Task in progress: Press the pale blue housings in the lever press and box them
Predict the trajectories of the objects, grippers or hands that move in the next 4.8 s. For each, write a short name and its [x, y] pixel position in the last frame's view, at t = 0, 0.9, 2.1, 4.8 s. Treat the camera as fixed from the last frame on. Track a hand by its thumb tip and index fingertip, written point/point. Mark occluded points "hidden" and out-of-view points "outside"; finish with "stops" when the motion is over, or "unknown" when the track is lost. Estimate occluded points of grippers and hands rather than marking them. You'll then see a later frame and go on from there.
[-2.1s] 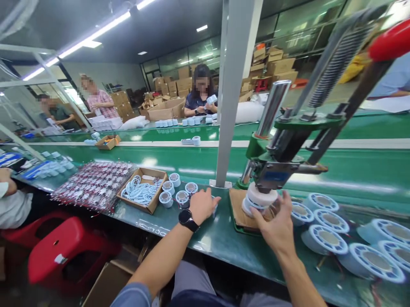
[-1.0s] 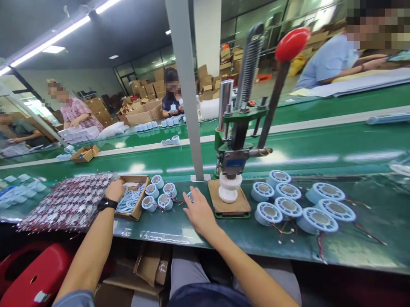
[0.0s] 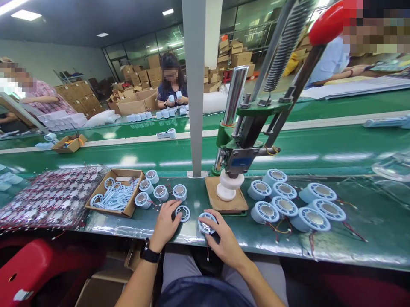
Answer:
pale blue slotted ring: [183, 213] [207, 270] hidden hidden
left hand: [179, 213]/[183, 202] [196, 217]/[200, 210] [170, 221]/[174, 220] outside
right hand: [209, 233]/[198, 220] [209, 233]/[210, 211] [208, 231]/[205, 217] unknown

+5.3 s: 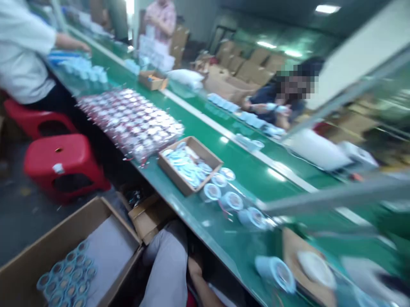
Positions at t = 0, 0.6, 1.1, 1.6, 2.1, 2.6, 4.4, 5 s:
pale blue housing: [275, 273] [275, 273] [276, 268] [287, 287] [285, 284] [282, 285] [348, 275] [355, 275]
pale blue housing: [231, 202] [231, 202] [231, 202] [231, 202] [231, 202] [231, 202] [256, 220] [273, 249]
pale blue housing: [252, 218] [252, 218] [252, 218] [252, 218] [252, 218] [252, 218] [298, 236] [320, 250]
pale blue slotted ring: hidden outside [258, 248] [259, 243] [305, 291] [300, 291] hidden hidden

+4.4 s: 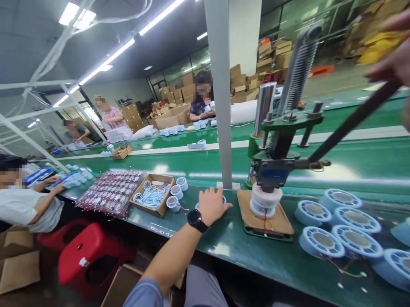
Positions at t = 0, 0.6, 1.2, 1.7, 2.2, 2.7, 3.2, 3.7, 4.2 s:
pale blue housing: [264, 205] [264, 201] [300, 241] [314, 232] stops
pale blue housing: [200, 207] [212, 220] [212, 220] [212, 220] [230, 235] [262, 245] [267, 252] [239, 243] [238, 243]
pale blue slotted ring: hidden hidden [147, 172] [199, 227] [198, 226] [217, 228] [213, 230] [239, 241] [238, 241]
left hand: [230, 205]/[222, 190] [150, 183]/[147, 181] [148, 171]/[147, 175] [192, 236]/[202, 226] [200, 233]/[197, 217] [221, 237]/[228, 226] [211, 239]/[212, 219] [237, 251]/[240, 223] [236, 253]/[236, 226]

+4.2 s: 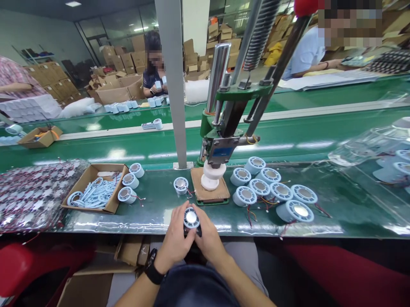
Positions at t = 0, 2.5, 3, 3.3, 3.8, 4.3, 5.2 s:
pale blue housing: [192, 219] [211, 179] [247, 213] [253, 202] [262, 202] stops
pale blue housing: [181, 186] [181, 186] [181, 186] [181, 186] [175, 186] [186, 214] [184, 214]
pale blue slotted ring: hidden hidden [127, 204] [166, 207] [165, 212] [165, 205] [185, 211]
left hand: [191, 228]/[190, 204] [106, 170]/[100, 178] [132, 201]/[135, 197] [158, 207]/[166, 199] [164, 220]/[170, 200] [167, 211]/[163, 193] [184, 222]/[182, 191]
right hand: [193, 226]/[191, 206] [207, 175]/[223, 162] [240, 220]/[237, 208] [259, 209]/[249, 195] [172, 192]/[168, 180] [185, 220]/[186, 200] [187, 218]/[192, 193]

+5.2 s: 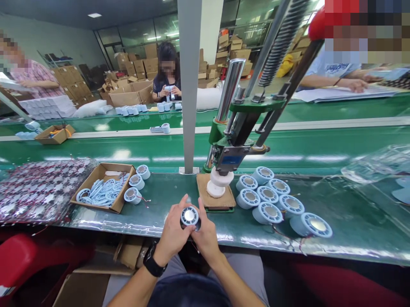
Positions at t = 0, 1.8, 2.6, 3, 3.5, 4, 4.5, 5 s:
press lever with red knob: [322, 23] outside [329, 16] stops
pale blue housing: [190, 218] [254, 197] [217, 184] [227, 195] [248, 211] stops
pale blue housing: [143, 171] [154, 173] [184, 197] [184, 197] [184, 197] [182, 203] [185, 212] [183, 212]
pale blue slotted ring: hidden hidden hidden hidden [166, 214] [169, 218] [185, 209] [183, 210]
left hand: [188, 227]/[188, 195] [159, 171]/[160, 166] [123, 168]/[122, 166] [114, 173]/[112, 172] [160, 223]/[168, 220] [167, 225]/[165, 212] [184, 217]/[182, 196] [185, 218]/[179, 198]
right hand: [191, 223]/[198, 198] outside/[397, 119] [212, 187]/[229, 171] [222, 198]/[233, 185] [250, 218]/[245, 202] [180, 208]/[175, 195] [184, 215]/[188, 199] [183, 214]/[185, 201]

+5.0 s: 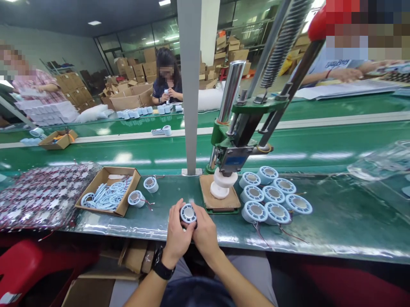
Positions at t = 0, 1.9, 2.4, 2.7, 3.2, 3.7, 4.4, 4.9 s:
pale blue housing: [188, 215] [221, 190] [221, 190] [226, 188] [339, 227] [323, 215] stops
pale blue housing: [136, 199] [177, 199] [195, 197] [195, 197] [195, 197] [194, 195] [194, 218] [193, 217]
pale blue slotted ring: hidden hidden hidden hidden [146, 213] [170, 223] [194, 215] [193, 215]
left hand: [189, 221]/[183, 200] [177, 213]/[183, 197] [95, 190]/[100, 187] [102, 187]/[104, 187] [140, 210]/[137, 202] [165, 227]/[175, 216] [194, 224]/[191, 195] [194, 223]/[186, 198]

